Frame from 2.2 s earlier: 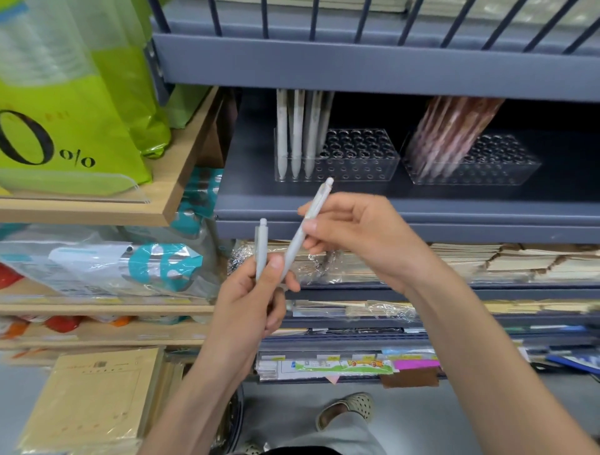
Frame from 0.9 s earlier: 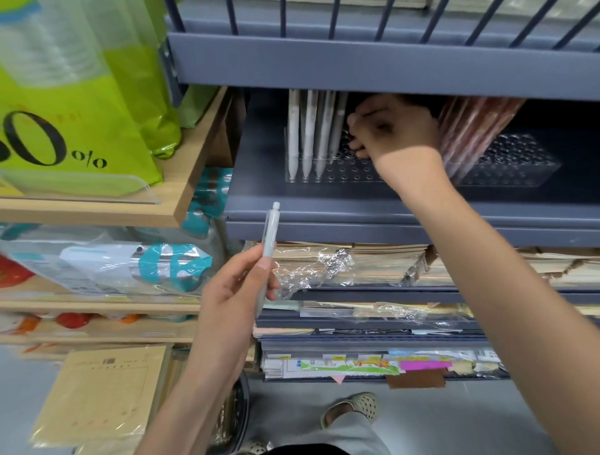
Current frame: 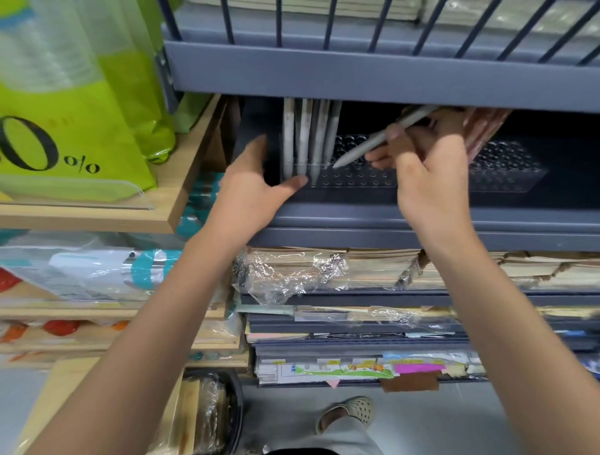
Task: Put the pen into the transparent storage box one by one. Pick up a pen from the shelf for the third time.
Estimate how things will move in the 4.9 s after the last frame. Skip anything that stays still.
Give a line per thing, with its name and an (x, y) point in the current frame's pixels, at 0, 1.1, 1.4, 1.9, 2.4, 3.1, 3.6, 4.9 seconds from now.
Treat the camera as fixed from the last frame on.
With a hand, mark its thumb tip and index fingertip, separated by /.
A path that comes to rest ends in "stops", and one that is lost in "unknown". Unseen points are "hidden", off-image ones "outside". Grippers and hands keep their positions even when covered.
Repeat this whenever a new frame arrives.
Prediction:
white pen: (382, 137) (333, 141) (333, 140) (332, 138) (332, 138) hidden hidden hidden
left hand: (305, 179)/(269, 143) (306, 177)/(291, 138) (304, 176)/(289, 136) (290, 169)/(286, 152) (284, 352)/(296, 352) outside (489, 416)/(506, 423) unknown
right hand: (396, 123)/(402, 124) (339, 137)/(334, 131) (341, 138)/(337, 132) (379, 145)/(362, 130) (458, 356)/(448, 353) outside outside outside

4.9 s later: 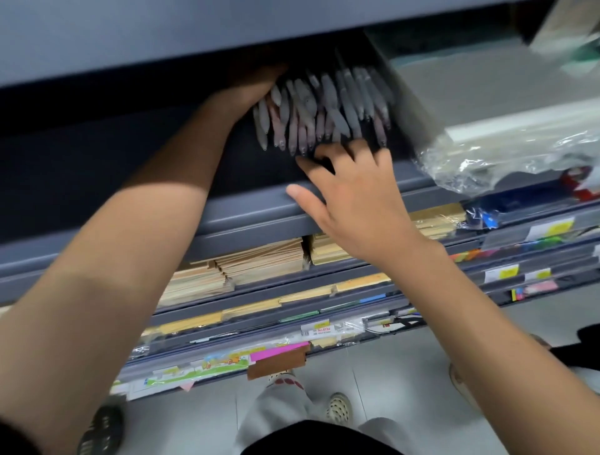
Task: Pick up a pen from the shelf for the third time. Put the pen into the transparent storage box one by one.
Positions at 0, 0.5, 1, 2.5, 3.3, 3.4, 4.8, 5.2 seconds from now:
bunch of grey and pink pens: (292, 113) (292, 113) (292, 113) (270, 116) (281, 116) (283, 116) (266, 117) (235, 120)
right hand: (294, 183)/(309, 161) (290, 182)/(286, 157) (280, 177)/(281, 149) (297, 156)/(290, 141) (343, 146)/(330, 135) (347, 145)/(332, 134) (348, 79)/(343, 86) (321, 82)/(338, 79)

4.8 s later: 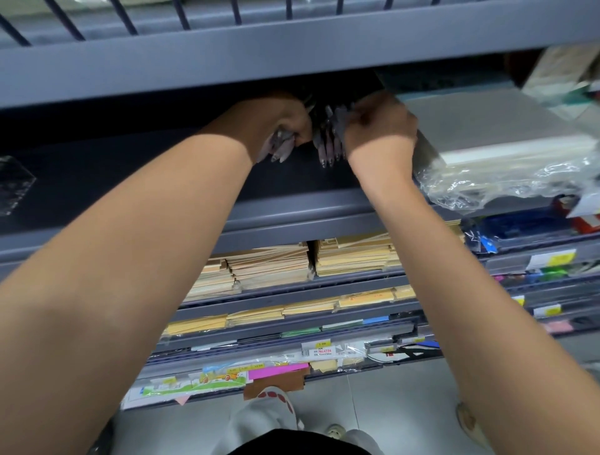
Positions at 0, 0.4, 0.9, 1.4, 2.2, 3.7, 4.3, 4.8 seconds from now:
bunch of grey and pink pens: (284, 136) (258, 136) (232, 149) (120, 262) outside outside outside outside
light grey pen: hidden hidden (347, 131) (274, 210) outside outside outside outside
pink pen: hidden hidden hidden (158, 209) outside outside outside outside
white pen: hidden hidden hidden (159, 250) outside outside outside outside
left hand: (293, 148)/(276, 164) (276, 150)/(262, 167) (253, 146)/(255, 151) (170, 279)/(183, 252) outside outside outside outside
right hand: (356, 109)/(352, 115) (334, 110)/(348, 109) (351, 144)/(348, 149) (285, 246)/(271, 242) outside outside outside outside

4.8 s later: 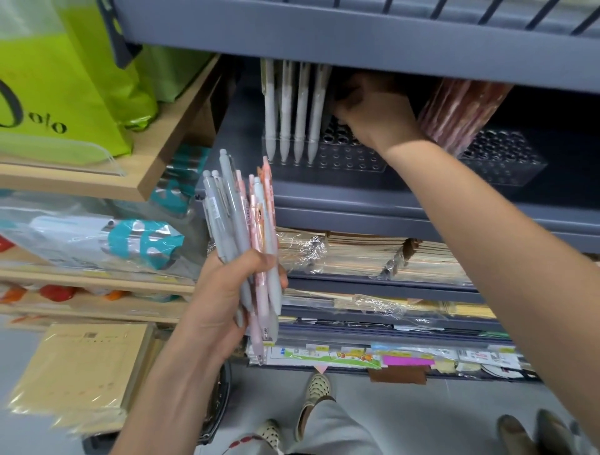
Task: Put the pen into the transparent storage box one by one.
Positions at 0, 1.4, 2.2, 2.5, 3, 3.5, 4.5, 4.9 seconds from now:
bunch of grey and pink pens: (246, 249) (373, 264) (370, 273) (372, 274) (356, 275) (291, 273) (250, 264) (257, 264)
pink pen: (270, 199) (559, 132) (494, 133) (500, 132) (500, 132) hidden hidden hidden
white pen: (269, 246) (388, 256) (383, 263) (385, 265) (383, 265) (390, 198) (331, 105) (331, 106)
pink pen: hidden hidden hidden hidden (378, 236) (315, 247) (290, 241) (300, 242)
pink pen: hidden hidden hidden hidden (369, 286) (305, 286) (269, 263) (277, 265)
pink pen: hidden hidden hidden hidden hidden (291, 234) (249, 221) (257, 222)
left hand: (274, 263)/(277, 244) (406, 269)/(393, 256) (405, 276)/(387, 260) (415, 279)/(388, 261) (394, 283)/(382, 265) (324, 277)/(329, 280) (293, 268)/(292, 262) (293, 266)/(299, 263)
right hand: (339, 101)/(340, 91) (559, 143)/(563, 119) (483, 116)/(499, 139) (490, 131)/(497, 152) (378, 233)/(381, 243) (415, 169)/(403, 182) (342, 96)/(338, 93) (327, 184)/(327, 201)

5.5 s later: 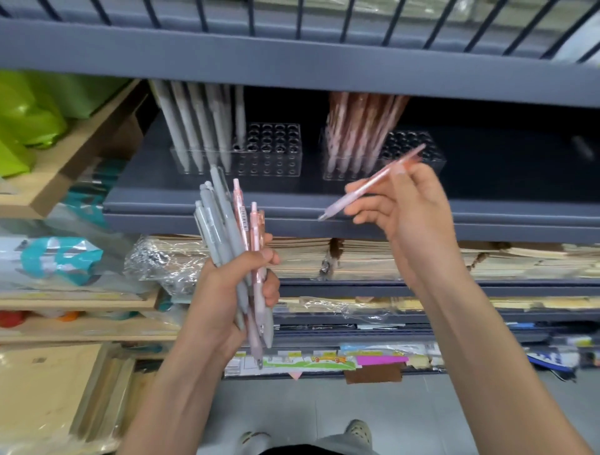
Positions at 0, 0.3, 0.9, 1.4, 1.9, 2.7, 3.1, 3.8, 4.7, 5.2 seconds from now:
bunch of grey and pink pens: (240, 258) (295, 260) (318, 267) (305, 271) (313, 266) (319, 276) (301, 278) (303, 278) (218, 278) (158, 275)
pink pen: (372, 181) (466, 128) (384, 120) hidden hidden hidden hidden hidden hidden hidden
pink pen: (257, 263) (314, 264) (347, 264) (338, 267) (354, 266) (422, 120) (417, 117) (387, 126) hidden hidden
white pen: hidden hidden (339, 284) (327, 289) (337, 286) (341, 291) (326, 294) (329, 287) (285, 246) (280, 139)
pink pen: (241, 218) (293, 220) hidden hidden hidden (321, 239) (303, 243) (305, 239) (231, 240) (181, 232)
left hand: (275, 256)/(274, 238) (318, 252)/(324, 241) (352, 258)/(355, 254) (340, 264)/(342, 260) (356, 263)/(349, 256) (352, 267)/(337, 257) (334, 267)/(319, 258) (350, 268)/(322, 257) (265, 277)/(255, 277) (200, 259)/(191, 273)
right hand: (396, 164)/(387, 173) (455, 135)/(482, 113) (392, 114)/(389, 110) (383, 120)/(381, 104) (371, 229)/(363, 229) (448, 118)/(445, 110) (445, 105)/(435, 115) (404, 110)/(405, 105) (318, 187)/(305, 189) (282, 141)/(283, 134)

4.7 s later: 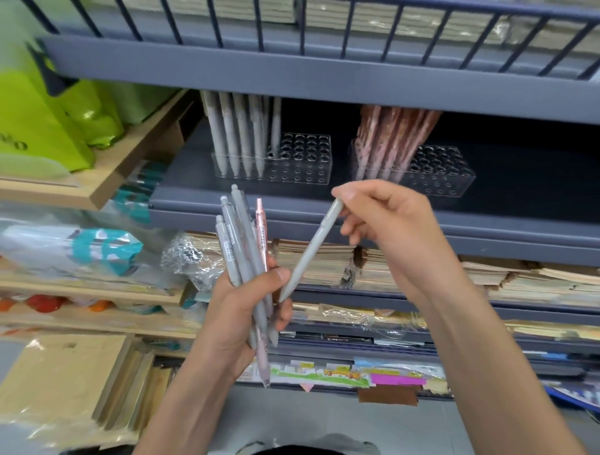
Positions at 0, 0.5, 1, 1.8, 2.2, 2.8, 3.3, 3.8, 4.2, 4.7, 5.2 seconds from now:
bunch of grey and pink pens: (247, 274) (193, 267) (176, 263) (196, 267) (255, 278) (352, 285) (357, 295) (341, 292) (312, 287) (222, 290) (196, 286)
white pen: (311, 249) (313, 148) (277, 126) (272, 130) (272, 130) hidden hidden hidden hidden hidden hidden
pink pen: (262, 239) (215, 229) (197, 232) (237, 243) (325, 238) (493, 151) (439, 139) (415, 145) (427, 149) hidden hidden
light grey pen: hidden hidden hidden hidden hidden hidden (373, 262) (360, 259) (350, 249) (315, 197) (278, 129)
left hand: (291, 276)/(281, 275) (232, 255)/(222, 268) (207, 259)/(204, 261) (232, 267)/(234, 271) (295, 278)/(290, 274) (378, 262)/(375, 272) (393, 283)/(383, 298) (382, 281)/(369, 285) (359, 281)/(346, 274) (258, 276)/(259, 271) (220, 268)/(226, 255)
right hand: (346, 194)/(334, 196) (315, 150)/(316, 143) (278, 109)/(288, 130) (242, 223)/(243, 229) (334, 219)/(333, 229) (490, 163)/(504, 145) (454, 128)/(468, 151) (421, 135)/(424, 145) (442, 156)/(436, 152) (324, 174)/(319, 187) (295, 106)/(286, 114)

